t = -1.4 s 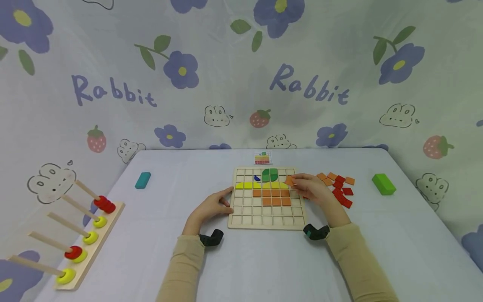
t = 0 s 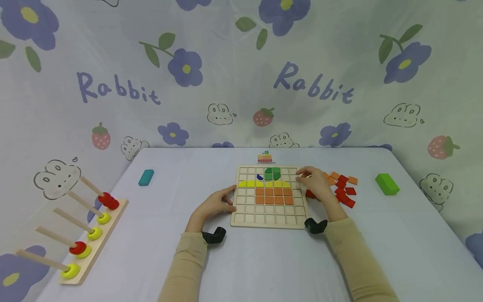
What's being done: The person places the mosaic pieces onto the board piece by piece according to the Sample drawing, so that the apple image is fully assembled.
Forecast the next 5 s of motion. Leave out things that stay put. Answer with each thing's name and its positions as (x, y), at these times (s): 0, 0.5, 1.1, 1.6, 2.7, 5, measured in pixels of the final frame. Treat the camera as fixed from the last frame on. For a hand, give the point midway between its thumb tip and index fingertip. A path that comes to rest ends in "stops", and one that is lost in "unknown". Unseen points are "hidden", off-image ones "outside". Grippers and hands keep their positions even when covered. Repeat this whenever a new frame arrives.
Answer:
orange square tile: (331, 181) (331, 181) (329, 182) (329, 182) (277, 183) (250, 192)
right hand: (294, 178) (330, 179) (328, 183) (327, 183) (276, 181) (353, 175)

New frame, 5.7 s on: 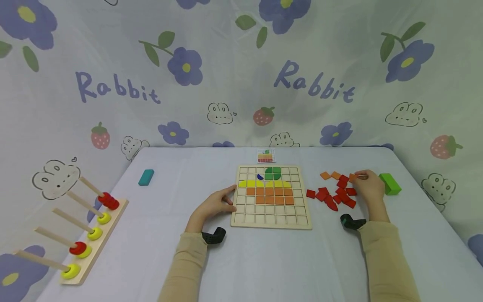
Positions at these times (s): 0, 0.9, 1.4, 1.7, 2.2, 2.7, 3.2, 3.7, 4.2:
orange square tile: (353, 178) (260, 184) (252, 198) stops
orange square tile: (325, 175) (325, 175) (325, 175) (325, 175) (325, 175) (325, 175) (325, 175) (322, 177) (307, 173)
right hand: (353, 176) (259, 181) (248, 194) (247, 199) (252, 193) (308, 170) (327, 173) (323, 179) (306, 173)

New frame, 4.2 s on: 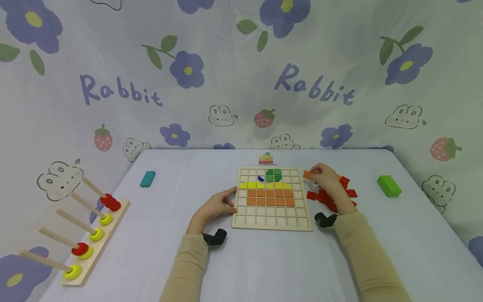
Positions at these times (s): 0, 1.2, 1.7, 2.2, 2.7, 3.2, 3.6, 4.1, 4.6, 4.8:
orange square tile: (308, 174) (242, 192) stops
orange square tile: (336, 177) (336, 177) (336, 177) (336, 177) (336, 177) (336, 176) (336, 177) (302, 173) (249, 188) (242, 197)
right hand: (306, 174) (239, 191) (239, 189) (273, 173) (314, 167) (335, 174) (335, 177) (299, 170) (246, 188) (237, 196)

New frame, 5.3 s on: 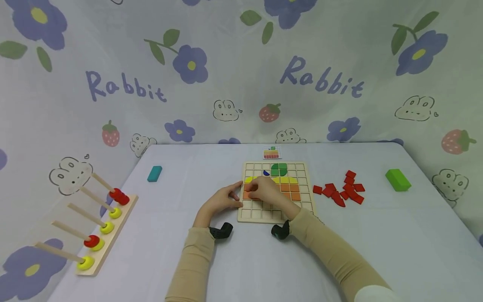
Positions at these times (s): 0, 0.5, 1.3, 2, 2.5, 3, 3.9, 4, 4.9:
red square tile: (318, 190) (318, 190) (317, 190) (305, 175) (260, 196) (246, 203) stops
right hand: (242, 195) (257, 187) (312, 189) (301, 177) (256, 194) (243, 204) (279, 191) (292, 189) (324, 193)

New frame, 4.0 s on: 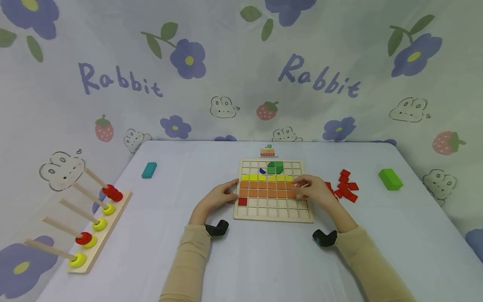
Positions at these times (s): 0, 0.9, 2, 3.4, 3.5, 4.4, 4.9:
red square tile: (323, 190) (322, 189) (252, 202) stops
red square tile: (347, 193) (347, 193) (347, 193) (347, 193) (351, 191) (347, 191) (308, 186)
right hand: (289, 187) (320, 191) (249, 206) (341, 185) (347, 188) (345, 191) (305, 186)

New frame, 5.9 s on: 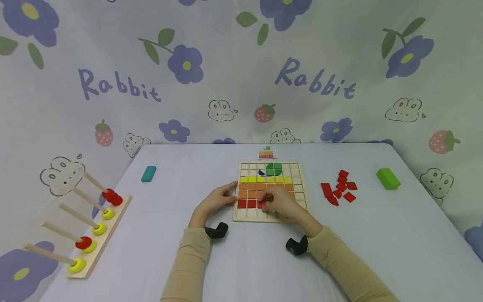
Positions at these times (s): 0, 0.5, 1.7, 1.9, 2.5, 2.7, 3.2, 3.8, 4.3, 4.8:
red square tile: (352, 185) (352, 185) (353, 187) (352, 188) (318, 182) (297, 188) (271, 203) stops
right hand: (256, 209) (266, 201) (349, 188) (349, 188) (316, 181) (293, 188) (265, 205) (264, 205) (299, 185) (323, 188)

